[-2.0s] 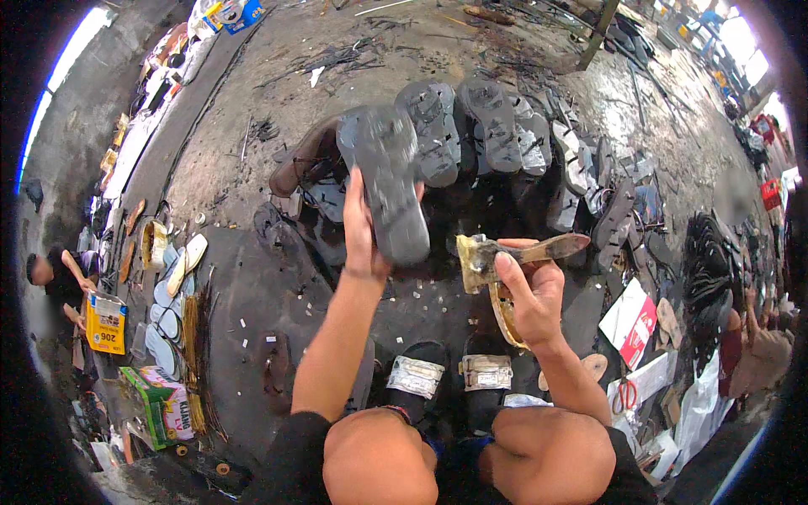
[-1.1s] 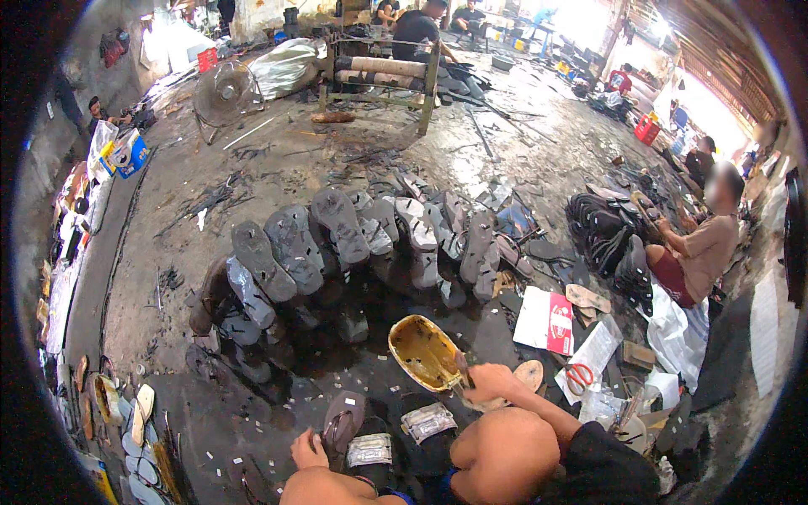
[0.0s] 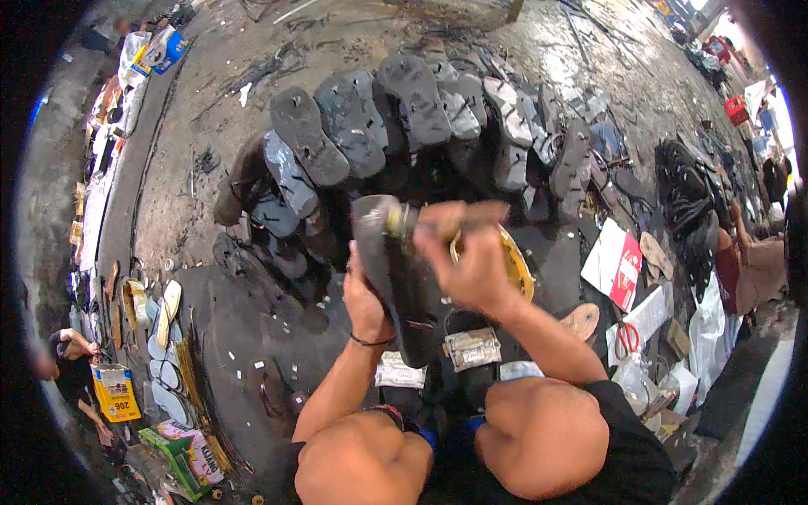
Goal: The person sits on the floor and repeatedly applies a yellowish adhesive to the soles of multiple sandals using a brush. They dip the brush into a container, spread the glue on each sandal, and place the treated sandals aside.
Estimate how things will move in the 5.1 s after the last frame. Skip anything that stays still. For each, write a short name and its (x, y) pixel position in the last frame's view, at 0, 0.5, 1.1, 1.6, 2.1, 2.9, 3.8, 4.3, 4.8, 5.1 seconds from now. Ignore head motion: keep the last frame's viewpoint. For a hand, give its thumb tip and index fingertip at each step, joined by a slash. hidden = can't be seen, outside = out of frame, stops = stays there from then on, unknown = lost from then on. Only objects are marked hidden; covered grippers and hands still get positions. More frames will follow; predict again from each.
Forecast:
wooden-handled glue brush: (442, 220) (465, 212) (426, 232) (430, 258) (514, 254) (515, 300) (435, 255) (455, 230) (388, 269) (445, 228)
brown sandal with gray sole: (393, 275) (390, 331) (356, 227) (393, 198) (428, 93) stops
brown sandal with gray sole: (269, 389) (269, 389) (269, 389) (269, 389) (269, 389) (377, 320) (392, 278) (376, 331) (359, 227) (339, 230)
left hand: (352, 247)/(383, 238) (361, 319)/(398, 313) (332, 235)/(379, 225) (359, 194)/(407, 192) (363, 334)/(356, 322) (375, 346)/(366, 327) (359, 257)/(383, 246) (346, 316)/(388, 307) (332, 239)/(378, 238) (291, 235)/(341, 219)
right hand: (411, 255)/(416, 234) (452, 217)/(440, 220) (399, 245)/(400, 234) (417, 271)/(417, 248) (508, 256)/(516, 247) (500, 320)/(505, 311) (420, 258)/(420, 243) (455, 225)/(443, 231) (394, 260)/(393, 248) (423, 239)/(424, 233)

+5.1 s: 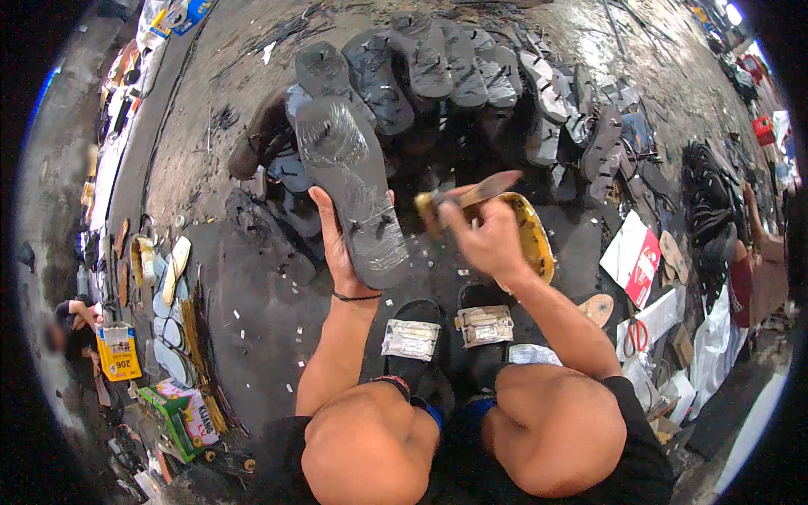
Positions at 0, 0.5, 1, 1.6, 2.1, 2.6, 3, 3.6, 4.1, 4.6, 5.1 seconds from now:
wooden-handled glue brush: (465, 198) (466, 231) (557, 240) (545, 273) (469, 240) (447, 196) (423, 233) (425, 222) (419, 228) (475, 206) (533, 263)
brown sandal with gray sole: (352, 192) (223, 278) (264, 242) stops
brown sandal with gray sole: (302, 394) (302, 394) (300, 394) (293, 311) (371, 303) (399, 261) (379, 312) (348, 205) (340, 200) (255, 272) (187, 211)
left hand: (300, 195)/(355, 181) (222, 295)/(232, 282) (328, 390)/(325, 388) (330, 326)/(327, 317) (364, 269)/(371, 253) (346, 228)/(377, 219) (331, 254)/(374, 247) (320, 204)/(361, 197) (304, 202)/(356, 192) (257, 293)/(269, 272) (187, 237)/(192, 222)
right hand: (440, 208)/(441, 201) (461, 232)/(458, 222) (547, 248)/(558, 240) (530, 286)/(528, 277) (447, 258)/(450, 233) (412, 235)/(416, 219) (426, 219)/(415, 216) (413, 231)/(420, 220) (408, 235)/(411, 224) (466, 217)/(464, 210) (530, 264)/(532, 256)

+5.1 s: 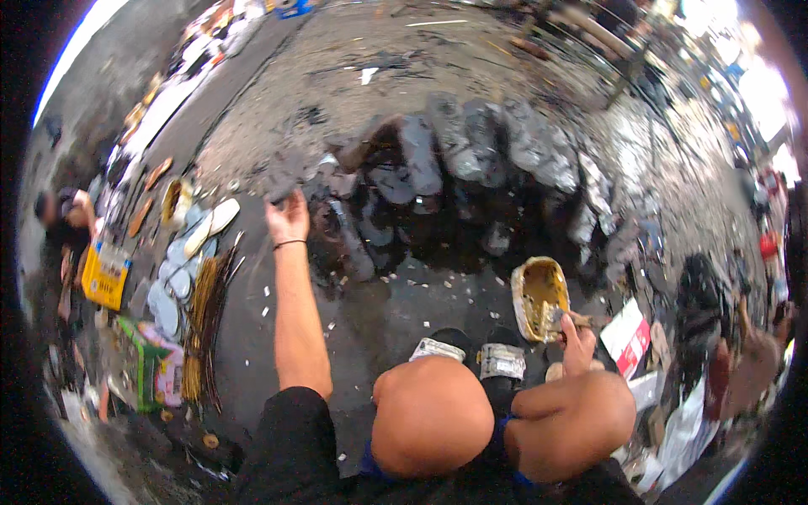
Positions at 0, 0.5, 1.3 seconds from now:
wooden-handled glue brush: (566, 319) (605, 356) (707, 355)
red and white cardboard piece: (626, 336) (626, 336) (721, 320)
left hand: (269, 200)/(280, 190) (452, 283)/(455, 280) (465, 284)/(467, 276)
right hand: (565, 319)/(565, 315) (609, 352)/(596, 354) (700, 351)/(704, 350)

